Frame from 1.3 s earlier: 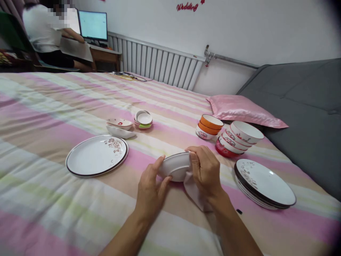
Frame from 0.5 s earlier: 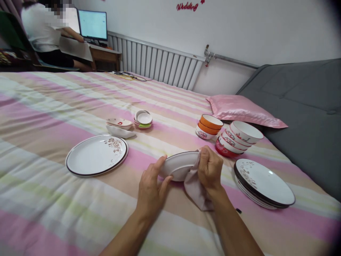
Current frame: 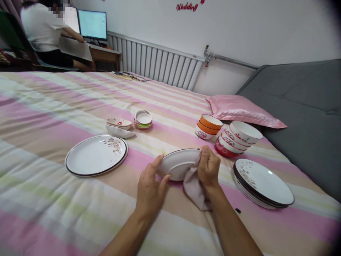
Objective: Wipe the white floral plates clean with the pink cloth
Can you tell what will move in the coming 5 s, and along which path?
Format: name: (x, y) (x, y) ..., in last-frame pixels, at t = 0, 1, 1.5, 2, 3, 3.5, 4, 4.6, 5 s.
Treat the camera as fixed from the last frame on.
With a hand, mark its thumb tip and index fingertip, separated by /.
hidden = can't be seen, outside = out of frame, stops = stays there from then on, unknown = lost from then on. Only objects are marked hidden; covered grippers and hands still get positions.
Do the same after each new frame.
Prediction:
small white plate with dark rim: (178, 164) (175, 160) (171, 159) (163, 165) (162, 160) (159, 158) (176, 157) (169, 164) (171, 176)
pink cloth: (196, 188) (193, 187) (194, 185) (190, 189) (190, 186) (190, 185) (200, 179) (191, 181) (186, 185)
left hand: (168, 174)/(162, 156) (162, 170)/(154, 154) (161, 170)/(151, 156) (158, 173)/(147, 153) (151, 166)/(140, 148) (148, 164)/(135, 148) (164, 175)/(152, 153) (164, 173)/(156, 155) (171, 182)/(169, 181)
right hand: (205, 149)/(202, 160) (201, 147)/(198, 158) (195, 151)/(194, 156) (183, 161)/(173, 148) (185, 152)/(176, 148) (183, 157)/(176, 153) (199, 150)/(195, 147) (183, 159)/(181, 146) (186, 164)/(187, 163)

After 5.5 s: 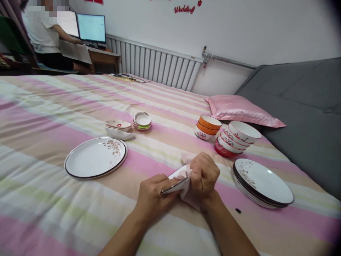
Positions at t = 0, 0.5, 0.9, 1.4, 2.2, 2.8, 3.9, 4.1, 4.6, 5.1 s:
small white plate with dark rim: (176, 183) (180, 180) (177, 170) (166, 162) (156, 162) (157, 167) (161, 162) (161, 162) (156, 163) (161, 169)
pink cloth: (188, 186) (193, 189) (191, 187) (190, 188) (186, 187) (170, 151) (185, 186) (186, 186) (186, 183) (181, 175)
left hand: (177, 188)/(182, 187) (176, 187)/(180, 188) (173, 182)/(169, 188) (167, 175)/(165, 174) (161, 168)/(159, 168) (168, 177)/(164, 184) (167, 174)/(165, 181) (167, 175)/(164, 181) (159, 166)/(158, 179) (153, 166)/(162, 170)
right hand: (194, 166)/(194, 176) (207, 154)/(197, 166) (201, 147)/(191, 159) (181, 154)/(186, 140) (174, 160)/(172, 144) (173, 166)/(163, 149) (178, 162)/(173, 160) (178, 163)/(174, 165) (183, 162)/(179, 161) (181, 157)/(178, 145)

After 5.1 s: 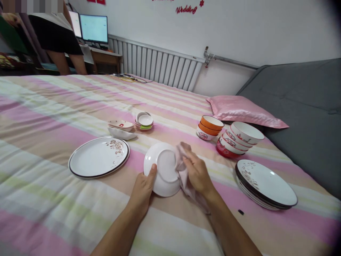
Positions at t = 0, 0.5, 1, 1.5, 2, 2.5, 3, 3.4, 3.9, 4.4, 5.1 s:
pink cloth: (184, 176) (185, 163) (183, 166) (184, 177) (187, 160) (191, 187) (188, 184) (187, 158) (187, 183) (190, 188) (194, 193)
left hand: (157, 166)/(164, 170) (158, 166)/(164, 168) (154, 162)/(160, 164) (158, 165)/(163, 168) (172, 177)/(171, 180) (172, 177)/(164, 192) (171, 177)/(168, 188) (173, 179)/(170, 185) (170, 174)/(168, 182) (168, 171)/(160, 186) (166, 169)/(162, 183)
right hand: (184, 157)/(180, 145) (166, 173)/(159, 157) (176, 183)/(163, 172) (173, 166)/(167, 153) (173, 164)/(168, 147) (185, 153)/(182, 142) (181, 156)/(178, 142) (170, 167)/(164, 149) (183, 159)/(178, 148) (187, 165)/(184, 166) (186, 176)/(189, 178)

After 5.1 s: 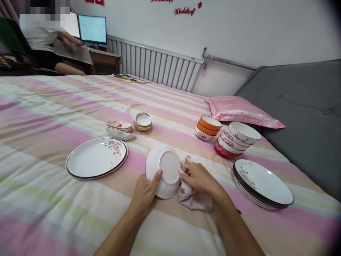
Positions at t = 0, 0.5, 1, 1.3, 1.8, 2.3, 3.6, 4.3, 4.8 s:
pink cloth: (191, 193) (190, 195) (187, 197) (189, 186) (183, 188) (186, 184) (184, 169) (179, 157) (180, 162)
left hand: (164, 169)/(159, 184) (162, 167)/(162, 185) (161, 167)/(160, 186) (163, 168)/(160, 185) (166, 172)/(165, 180) (165, 171)/(164, 180) (164, 170)/(164, 174) (164, 169)/(164, 177) (165, 170)/(162, 184)
right hand: (184, 176)/(187, 178) (180, 186)/(183, 187) (172, 186)/(174, 187) (183, 157)/(183, 158) (177, 160)/(173, 156) (188, 153)/(187, 156) (174, 159)/(167, 152) (169, 170)/(161, 163) (171, 184)/(169, 182)

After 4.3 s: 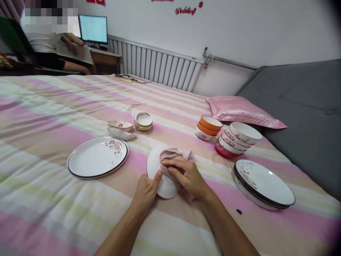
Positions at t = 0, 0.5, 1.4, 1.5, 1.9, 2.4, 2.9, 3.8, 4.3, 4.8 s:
pink cloth: (180, 156) (181, 162) (190, 185) (191, 186) (190, 187) (192, 186) (193, 186) (189, 186) (189, 188) (187, 165)
left hand: (165, 169)/(165, 176) (166, 170)/(163, 184) (173, 180)/(171, 186) (173, 180)/(172, 185) (175, 182)/(170, 189) (175, 183)/(171, 187) (172, 178)/(166, 190) (167, 172)/(164, 182) (166, 170)/(163, 184) (170, 177)/(172, 181)
right hand: (170, 170)/(162, 163) (172, 183)/(170, 182) (182, 157)/(177, 147) (180, 159)/(174, 151) (180, 160)/(172, 159) (188, 156)/(183, 155) (185, 161)/(184, 162) (179, 176)/(182, 176) (172, 184)/(173, 182) (167, 176)/(170, 175)

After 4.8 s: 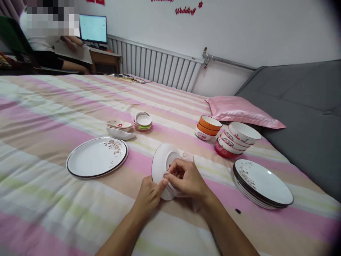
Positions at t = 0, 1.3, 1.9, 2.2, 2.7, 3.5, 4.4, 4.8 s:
small white plate with dark rim: (165, 169) (164, 175) (163, 179) (168, 173) (168, 171) (169, 171) (180, 174) (167, 174)
pink cloth: (186, 165) (180, 156) (178, 153) (186, 191) (186, 186) (187, 186) (196, 187) (179, 154)
left hand: (169, 177)/(171, 181) (176, 188)/(173, 184) (178, 191)/(165, 191) (180, 193)/(175, 183) (179, 192)/(175, 183) (179, 192)/(174, 184) (181, 194)/(179, 174) (172, 180)/(170, 180)
right hand: (166, 175)/(169, 175) (165, 173)/(161, 158) (166, 173)/(154, 163) (176, 159)/(171, 144) (181, 154)/(180, 141) (181, 155)/(179, 142) (203, 155)/(196, 157) (172, 168)/(171, 147)

